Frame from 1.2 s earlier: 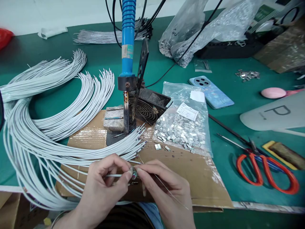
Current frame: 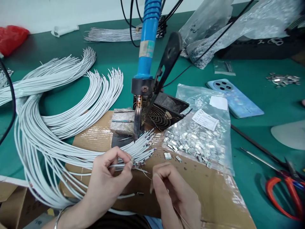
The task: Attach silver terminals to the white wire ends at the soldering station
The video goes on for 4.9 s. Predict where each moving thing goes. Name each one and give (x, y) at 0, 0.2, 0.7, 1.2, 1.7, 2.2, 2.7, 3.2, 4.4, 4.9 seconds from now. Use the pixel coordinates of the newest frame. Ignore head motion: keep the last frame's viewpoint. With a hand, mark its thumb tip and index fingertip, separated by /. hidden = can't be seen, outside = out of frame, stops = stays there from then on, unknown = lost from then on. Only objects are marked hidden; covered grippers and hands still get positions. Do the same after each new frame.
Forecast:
white wire with silver terminal: (119, 165) (119, 159) (121, 150) (121, 147) (124, 155) (122, 159) (119, 163) (120, 165) (123, 162) (119, 154)
thin solder wire: (180, 216) (164, 181) (165, 175) (167, 173) (165, 179) (168, 177) (164, 189) (169, 187) (168, 184) (165, 177)
left hand: (131, 163)/(129, 167) (129, 156)/(128, 161) (130, 147)/(128, 152) (128, 145)/(129, 148) (130, 151)/(131, 156) (132, 154)/(129, 160) (134, 159)/(128, 165) (135, 163)/(128, 168) (135, 160)/(133, 164) (129, 151)/(128, 155)
right hand: (155, 171)/(153, 188) (150, 164)/(150, 178) (149, 156)/(151, 169) (146, 152)/(149, 166) (145, 146)/(137, 142) (143, 153)/(138, 150) (139, 164)/(130, 156) (144, 164)/(135, 161) (144, 157)/(137, 154) (149, 159)/(152, 175)

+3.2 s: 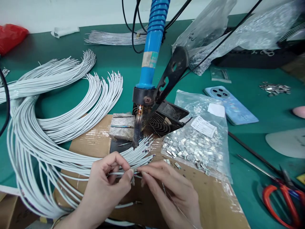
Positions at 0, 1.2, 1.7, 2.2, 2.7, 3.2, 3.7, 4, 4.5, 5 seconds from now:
white wire with silver terminal: (119, 174) (122, 170) (118, 161) (117, 158) (119, 155) stops
thin solder wire: (169, 198) (168, 195) (164, 188) (163, 188) (162, 188) (164, 184) (164, 185) stops
left hand: (134, 171)/(127, 177) (134, 168)/(132, 173) (128, 158)/(127, 162) (128, 154)/(126, 159) (129, 153)/(129, 156) (130, 150)/(129, 152) (131, 149)/(128, 152) (131, 149)/(129, 152) (131, 149)/(128, 153) (131, 152)/(128, 154)
right hand: (144, 172)/(134, 170) (144, 165)/(136, 162) (149, 167)/(151, 185) unknown

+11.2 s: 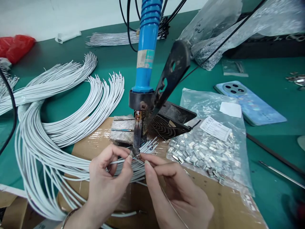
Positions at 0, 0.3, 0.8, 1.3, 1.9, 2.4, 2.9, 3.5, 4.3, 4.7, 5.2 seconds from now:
white wire with silver terminal: (119, 162) (118, 163) (119, 161) (118, 162) (118, 161) (118, 161) (118, 161) (118, 161) (115, 203) (124, 225) outside
thin solder wire: (170, 202) (169, 202) (169, 200) (169, 200) (169, 201) (168, 202) (169, 202) (169, 204) (251, 219) outside outside
left hand: (130, 157)/(129, 162) (130, 157)/(128, 164) (130, 155)/(130, 165) (129, 155)/(130, 165) (130, 155)/(130, 164) (129, 155)/(130, 165) (128, 155)/(130, 163) (128, 156)/(129, 165) (127, 192)/(130, 199) (124, 227)/(124, 224) outside
right hand: (146, 164)/(149, 180) (146, 164)/(148, 180) (146, 163)/(148, 179) (144, 163)/(146, 176) (144, 163)/(146, 174) (144, 164)/(144, 174) (145, 162)/(144, 171) (144, 165)/(144, 176) (273, 205)/(220, 183) (147, 223)/(135, 219) (131, 228)/outside

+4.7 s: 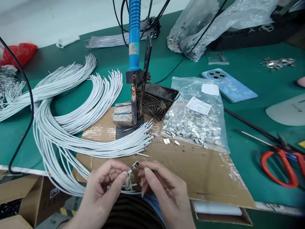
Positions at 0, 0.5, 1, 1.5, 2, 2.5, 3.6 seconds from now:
white wire with silver terminal: (130, 171) (127, 182) (128, 185) (117, 193) (118, 193) (119, 197) (115, 196)
thin solder wire: (163, 185) (161, 194) (157, 189) (155, 188) (155, 187) hidden (155, 193)
left hand: (130, 169)/(130, 173) (132, 181)/(127, 184) (132, 186)/(128, 189) (126, 183)/(129, 191) (125, 185)/(129, 190) (127, 188)/(131, 196) (130, 187)/(131, 193)
right hand: (146, 167)/(138, 171) (134, 172)/(133, 187) (134, 173)/(133, 189) (135, 180)/(133, 184) (133, 179)/(133, 185) (139, 182)/(137, 194) (137, 172)/(135, 196)

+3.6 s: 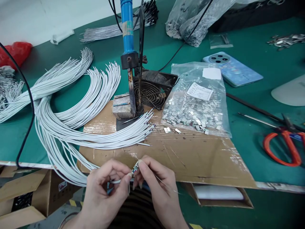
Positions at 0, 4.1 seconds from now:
white wire with silver terminal: (118, 181) (124, 178)
left hand: (132, 173)/(134, 179) (132, 170)/(137, 173)

